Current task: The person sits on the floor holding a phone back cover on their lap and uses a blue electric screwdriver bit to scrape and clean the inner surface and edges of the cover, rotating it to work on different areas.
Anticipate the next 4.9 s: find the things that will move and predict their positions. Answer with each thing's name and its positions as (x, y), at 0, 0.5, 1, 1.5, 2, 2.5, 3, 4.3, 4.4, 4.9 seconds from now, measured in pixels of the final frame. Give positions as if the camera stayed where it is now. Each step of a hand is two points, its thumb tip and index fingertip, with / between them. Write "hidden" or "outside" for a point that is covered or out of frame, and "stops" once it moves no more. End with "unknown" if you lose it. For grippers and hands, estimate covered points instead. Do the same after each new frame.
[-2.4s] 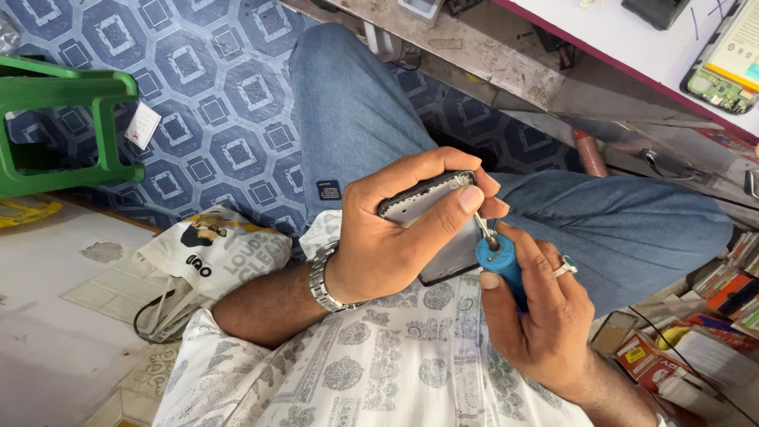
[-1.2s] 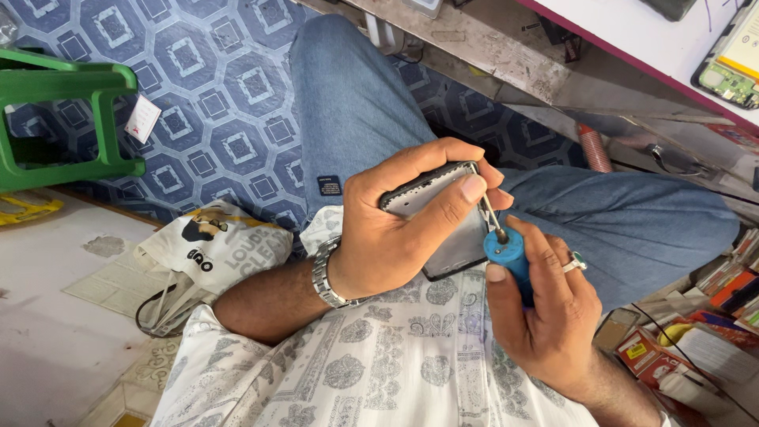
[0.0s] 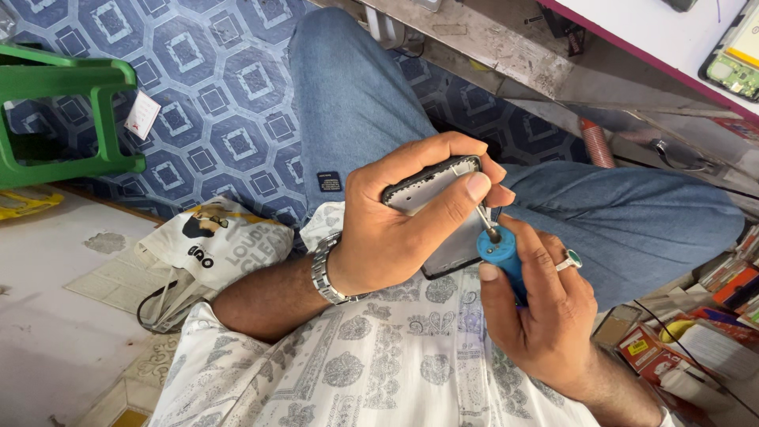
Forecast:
black-edged phone frame with silver inside: (445, 217) (447, 217) (447, 218) (446, 219) (446, 217) (445, 210) (459, 221) (477, 241) (480, 242) (490, 231)
blue electric rotary tool: (500, 253) (500, 254) (500, 256) (502, 257) (511, 255) (513, 257) (553, 251) (604, 239) (609, 239) (617, 268)
left hand: (475, 183)/(485, 162) (477, 185)/(487, 161) (480, 190)/(487, 164) (483, 199)/(486, 164) (479, 192)/(481, 157) (462, 178)/(471, 137) (391, 148)/(486, 163) (404, 156)/(528, 158) (405, 158)/(531, 153) (407, 151)/(549, 159)
right hand: (489, 263)/(507, 217) (489, 264)/(507, 217) (490, 266)/(507, 219) (493, 266)/(510, 222) (497, 266)/(515, 216) (508, 273)/(505, 228) (550, 266)/(541, 221) (610, 254)/(606, 198) (611, 253)/(614, 197) (590, 277)/(632, 223)

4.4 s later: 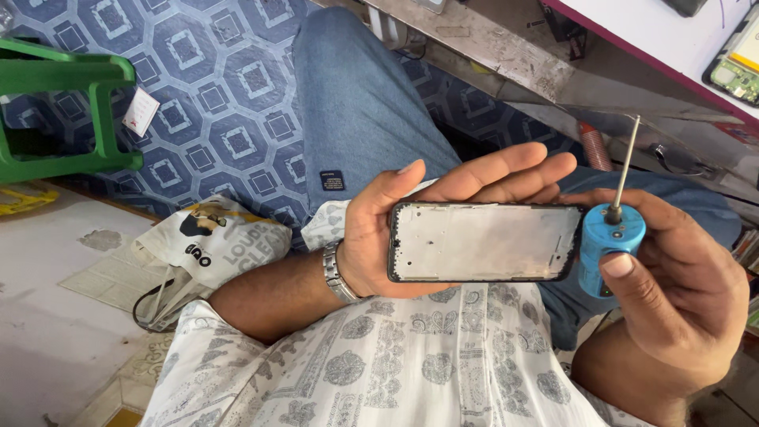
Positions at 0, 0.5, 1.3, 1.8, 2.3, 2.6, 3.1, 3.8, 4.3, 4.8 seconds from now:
black-edged phone frame with silver inside: (484, 242) (495, 232) (500, 235) (499, 235) (500, 236) (500, 236) (499, 236) (497, 236) (492, 234) (482, 242)
blue electric rotary tool: (611, 241) (618, 270) (539, 280) (538, 280) (538, 280) (537, 281) (535, 279) (533, 280) (588, 286) (617, 294)
left hand: (411, 157)/(536, 155) (414, 151)/(554, 160) (444, 207)/(555, 208) (446, 209)/(559, 207) (446, 217)/(560, 209) unknown
right hand: (614, 255)/(616, 199) (592, 279)/(634, 225) (530, 289)/(551, 248) (530, 287)/(549, 248) (528, 289)/(548, 247) (528, 289)/(548, 249) (530, 287)/(548, 246) (527, 287)/(545, 246) (571, 302)/(608, 249) (604, 305)/(635, 258)

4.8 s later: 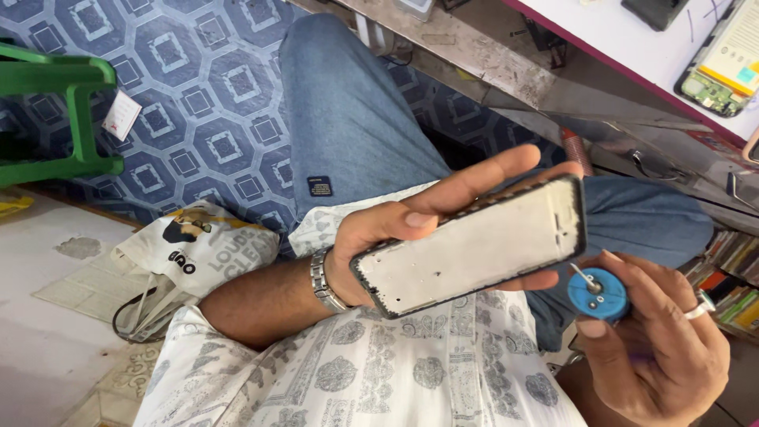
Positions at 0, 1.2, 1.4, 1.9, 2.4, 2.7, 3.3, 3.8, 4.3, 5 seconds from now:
black-edged phone frame with silver inside: (470, 247) (438, 244) (451, 245) (460, 248) (458, 251) stops
blue electric rotary tool: (599, 295) (564, 271) (553, 266) (530, 264) (528, 263) stops
left hand: (424, 218)/(534, 157) (431, 196)/(508, 163) (429, 198)/(493, 153) (471, 216)/(472, 148) (470, 221)/(475, 159) (469, 219)/(483, 186) (469, 219)/(484, 183) (471, 218)/(485, 184) (470, 215)/(486, 196) (469, 216)/(485, 197)
right hand: (587, 306)/(615, 260) (554, 290)/(576, 238) (543, 279)/(565, 227) (517, 275)/(544, 232) (513, 272)/(547, 232) (514, 273)/(545, 233) (510, 274)/(540, 233) (510, 274)/(541, 233) (510, 272)/(540, 230) (511, 278)/(541, 237)

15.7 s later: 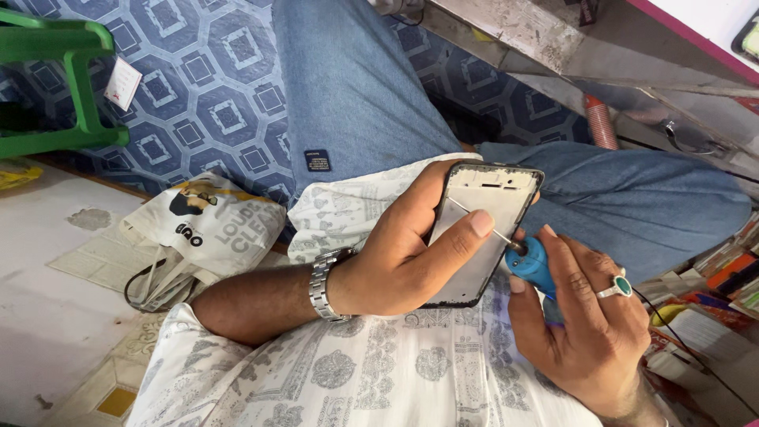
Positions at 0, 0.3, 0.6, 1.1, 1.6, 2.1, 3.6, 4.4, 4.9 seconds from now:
black-edged phone frame with silver inside: (474, 235) (477, 231) (476, 227) (479, 205) (481, 196) (469, 188) (479, 205) stops
blue electric rotary tool: (531, 263) (534, 258) (529, 253) (529, 229) (536, 217) (523, 223) (528, 234) stops
left hand: (484, 223)/(497, 189) (485, 214)/(499, 184) (483, 209)/(505, 174) (491, 173)/(518, 147) (498, 164)/(523, 137) (473, 130)/(514, 119) (493, 179)/(520, 149) (492, 176)/(514, 159) (494, 179)/(515, 165)
right hand: (524, 275)/(551, 230) (526, 269)/(551, 223) (521, 263)/(551, 220) (518, 247)/(553, 199) (525, 237)/(560, 188) (512, 243)/(545, 190) (521, 252)/(549, 201) stops

